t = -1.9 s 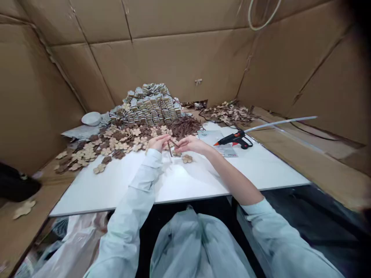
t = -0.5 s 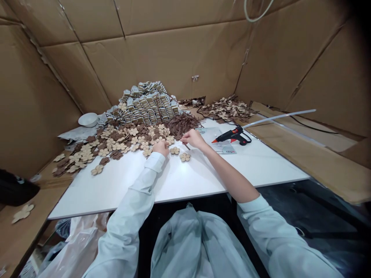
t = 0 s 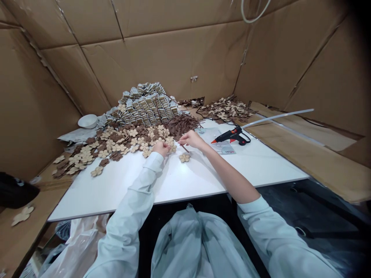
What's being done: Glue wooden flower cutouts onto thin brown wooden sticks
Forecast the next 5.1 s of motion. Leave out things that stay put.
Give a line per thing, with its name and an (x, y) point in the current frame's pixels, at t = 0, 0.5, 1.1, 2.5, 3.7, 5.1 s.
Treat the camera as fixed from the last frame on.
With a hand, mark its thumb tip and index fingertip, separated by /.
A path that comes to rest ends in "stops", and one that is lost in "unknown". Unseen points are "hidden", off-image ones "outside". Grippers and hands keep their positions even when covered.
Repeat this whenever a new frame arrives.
light wooden flower cutout: (172, 148) (172, 141) (173, 138) (172, 140) (173, 142) (176, 140)
thin brown stick: (184, 147) (181, 145) (180, 147) (175, 148) (175, 149) (179, 148)
left hand: (172, 148)/(168, 148) (173, 141)/(170, 137) (175, 140)/(173, 134) (174, 139)/(173, 135) (175, 143)/(174, 136) (178, 140)/(177, 136)

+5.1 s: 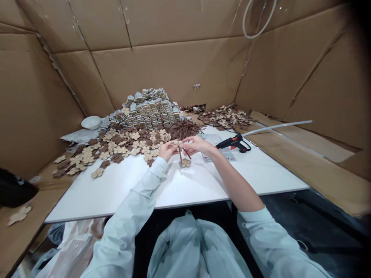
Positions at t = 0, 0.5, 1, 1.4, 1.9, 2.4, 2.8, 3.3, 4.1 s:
black and orange hot glue gun: (232, 142) (232, 142) (230, 138) (229, 135) (221, 138) (224, 139) (232, 138) (233, 139) (236, 141)
light wooden flower cutout: (179, 144) (186, 147) (195, 139) (195, 140) (196, 141) (196, 141) (195, 142) stops
thin brown stick: (180, 153) (185, 153) (197, 148) (198, 149) (201, 151) (200, 151) (197, 151) (195, 152) (194, 154)
left hand: (180, 145)/(179, 140) (187, 145)/(186, 142) (196, 141)/(198, 134) (199, 146)/(197, 136) (203, 147)/(200, 138) (201, 147)/(198, 137) (198, 148)/(196, 138) (198, 148)/(194, 138) (197, 146)/(194, 141)
right hand: (181, 147)/(181, 144) (224, 127)/(221, 126) unknown

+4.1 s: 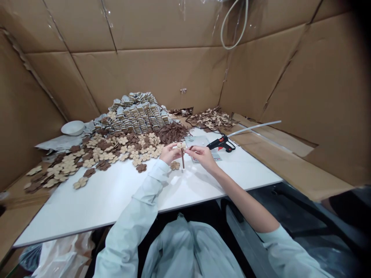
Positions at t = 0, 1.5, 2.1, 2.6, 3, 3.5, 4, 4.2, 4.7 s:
thin brown stick: (183, 157) (183, 160) (182, 161) (181, 163) (184, 162) (191, 154) hidden hidden hidden
left hand: (185, 149)/(182, 145) (188, 150)/(183, 148) (185, 147)/(185, 148) (188, 154)/(185, 147) (187, 152)/(184, 146) (165, 139)/(166, 142) (159, 143)/(157, 143) (156, 143)/(154, 142) (163, 147)/(163, 137)
right hand: (187, 151)/(187, 155) (186, 154)/(187, 152) (184, 155)/(188, 155) (184, 155)/(188, 155) (186, 154)/(188, 153) (190, 139)/(191, 141) (175, 141)/(174, 139) (171, 144)/(173, 140) (168, 143)/(169, 145)

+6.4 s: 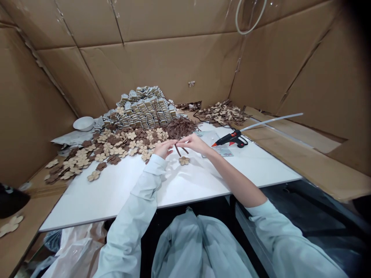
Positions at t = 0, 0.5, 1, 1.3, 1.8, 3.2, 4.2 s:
light wooden flower cutout: (184, 161) (184, 161) (183, 157) (182, 151) stops
thin brown stick: (178, 150) (190, 155) (193, 162) (190, 160) (190, 160) stops
left hand: (177, 140)/(177, 141) (182, 150)/(180, 153) unknown
right hand: (178, 145)/(177, 146) (188, 152)/(187, 153) (190, 157)/(187, 158) (189, 155)/(187, 155) (189, 154)/(187, 157) (187, 155)/(189, 158) (187, 153)/(185, 149)

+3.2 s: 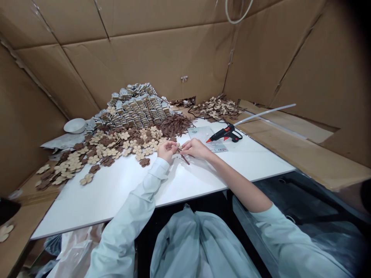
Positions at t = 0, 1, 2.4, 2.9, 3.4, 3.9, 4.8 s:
light wooden flower cutout: (177, 148) (177, 148) (179, 147) (178, 146) (179, 145) (180, 145) (182, 139)
thin brown stick: (184, 158) (182, 158) (184, 158) (183, 157) (184, 155) (185, 155) (186, 146)
left hand: (181, 146)/(176, 145) (183, 148)/(178, 146) (183, 146)/(177, 143) (182, 146)/(180, 139) (177, 141)/(180, 141) (182, 145)/(180, 143) (176, 142)/(173, 136)
right hand: (181, 153)/(183, 156) (181, 151)/(179, 147) (182, 150)/(182, 145) (181, 149)/(182, 144) (182, 147)/(183, 143) (182, 144)/(183, 141) (186, 138)/(185, 139)

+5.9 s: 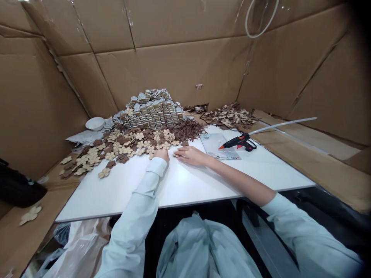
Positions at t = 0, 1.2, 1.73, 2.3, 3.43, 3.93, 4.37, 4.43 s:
black and orange hot glue gun: (238, 141) (215, 134) (202, 144) (201, 144) (216, 142) (222, 139) (233, 140) (235, 140)
left hand: (168, 154)/(170, 151) (192, 163)/(186, 147) (190, 162)/(185, 150) (192, 163)/(184, 150) (205, 161)/(197, 154) (205, 160)/(197, 155) (181, 141)/(179, 142) (180, 140)/(177, 141)
right hand: (178, 158)/(174, 154) (216, 141)/(220, 136) (209, 148)/(207, 143) (210, 148)/(207, 143) (224, 146)/(221, 142) (226, 142)/(227, 137) unknown

